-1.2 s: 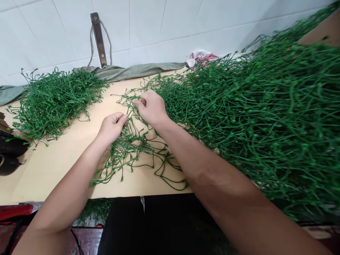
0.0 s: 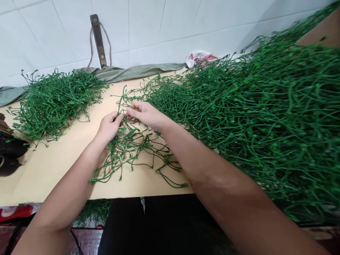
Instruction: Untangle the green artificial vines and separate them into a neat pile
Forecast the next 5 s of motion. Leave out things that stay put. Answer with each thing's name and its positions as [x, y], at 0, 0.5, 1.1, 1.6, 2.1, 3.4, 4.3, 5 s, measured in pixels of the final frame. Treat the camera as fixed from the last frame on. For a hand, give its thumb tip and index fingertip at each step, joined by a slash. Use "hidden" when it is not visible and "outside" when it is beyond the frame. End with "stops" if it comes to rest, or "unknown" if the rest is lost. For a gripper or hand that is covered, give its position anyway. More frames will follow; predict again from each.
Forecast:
small tangled bunch of green vines: [125, 142] [125, 143] [122, 142] [121, 143] [114, 138] [121, 141] [116, 141] [119, 153]
left hand: [123, 116]/[119, 124] [123, 117]/[120, 126] [121, 118]/[117, 127] [119, 120]/[119, 125] [111, 115]/[109, 122] [120, 113]/[118, 124] [114, 113]/[113, 118] [124, 116]/[121, 124]
right hand: [124, 112]/[130, 114] [126, 115]/[128, 118] [132, 105]/[133, 112] [122, 114]/[127, 122] [154, 78]/[154, 92] [123, 114]/[124, 118] [172, 136]/[165, 135] [133, 152]/[135, 135]

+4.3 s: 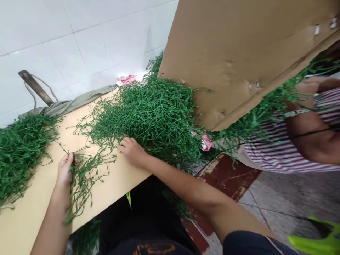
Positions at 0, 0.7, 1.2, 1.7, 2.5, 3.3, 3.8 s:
small tangled bunch of green vines: [84, 174] [87, 185] [101, 171] [105, 167] [105, 169] [85, 157] [81, 155]
left hand: [74, 153]/[76, 155] [81, 155]/[83, 159] [97, 143]/[98, 152] [98, 147]/[97, 156] [97, 145]/[97, 155] [90, 145]/[80, 154] [92, 153]/[91, 161]
right hand: [122, 152]/[119, 151] [95, 181]/[94, 166] [101, 150]/[105, 141] [100, 146]/[106, 150] [101, 149]/[102, 150] [105, 156]/[104, 153] [95, 157]/[95, 158]

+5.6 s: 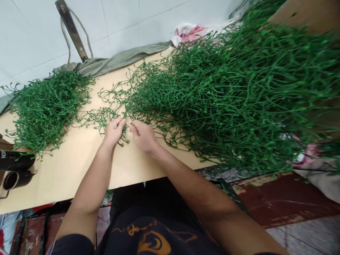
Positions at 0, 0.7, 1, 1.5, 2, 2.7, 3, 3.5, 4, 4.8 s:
right hand: [131, 125]/[130, 131] [146, 115]/[147, 108] [119, 128]/[121, 128] [117, 137]/[122, 144] [154, 112]/[157, 108] [117, 124]/[118, 128] [122, 116]/[124, 119] [126, 111]/[128, 115] [131, 112]/[133, 116] [113, 133]/[113, 130]

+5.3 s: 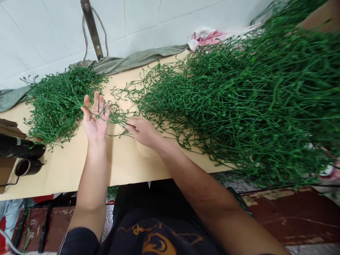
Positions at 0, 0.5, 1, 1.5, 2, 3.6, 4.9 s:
small tangled bunch of green vines: [116, 117] [117, 119] [119, 114] [117, 115] [117, 118] [118, 120] [119, 124]
left hand: [82, 105]/[90, 96] [79, 106]/[90, 104] [117, 108]/[122, 106] [114, 106]/[120, 104] [112, 105]/[123, 109] [112, 105]/[116, 115] [114, 104]/[116, 113]
right hand: [127, 127]/[132, 133] [132, 127]/[137, 135] [121, 117]/[121, 123] [120, 123]/[124, 131] [116, 124]/[123, 125] [138, 114]/[139, 104] [130, 115]/[130, 110]

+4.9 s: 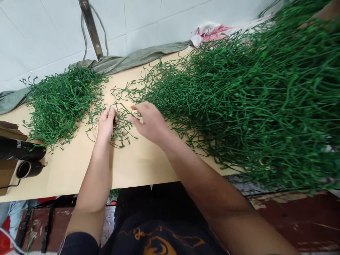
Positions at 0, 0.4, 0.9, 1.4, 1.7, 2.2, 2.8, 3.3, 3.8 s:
small tangled bunch of green vines: [119, 126] [117, 128] [108, 126] [119, 127] [117, 130] [121, 132] [124, 134] [119, 127] [118, 127]
left hand: [114, 105]/[116, 114] [113, 107]/[114, 117] [89, 103]/[95, 112] [117, 108]/[116, 110] [116, 108]/[115, 113] [119, 109]/[120, 112] [125, 111]/[124, 118] [112, 106]/[116, 112] [118, 107]/[121, 109]
right hand: [130, 117]/[130, 111] [125, 125]/[134, 129] [152, 115]/[155, 122] [121, 120]/[123, 110] [125, 121]/[132, 128] [128, 127]/[134, 135] [131, 119]/[133, 131] [167, 103]/[171, 98] [121, 126]/[121, 117]

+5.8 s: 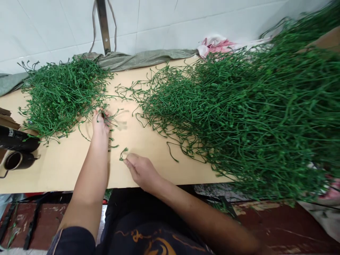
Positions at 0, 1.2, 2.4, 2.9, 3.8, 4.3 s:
small tangled bunch of green vines: [109, 119] [112, 119] [124, 118] [118, 118] [131, 117] [113, 115]
left hand: [102, 103]/[104, 110] [110, 104]/[110, 111] [121, 105]/[122, 109] [117, 103]/[116, 110] [132, 108]/[132, 113] [114, 104]/[115, 110]
right hand: [126, 153]/[131, 163] [126, 156]/[127, 164] [121, 125]/[126, 122] [129, 140]/[132, 147] [136, 127]/[135, 132] [133, 151]/[128, 158]

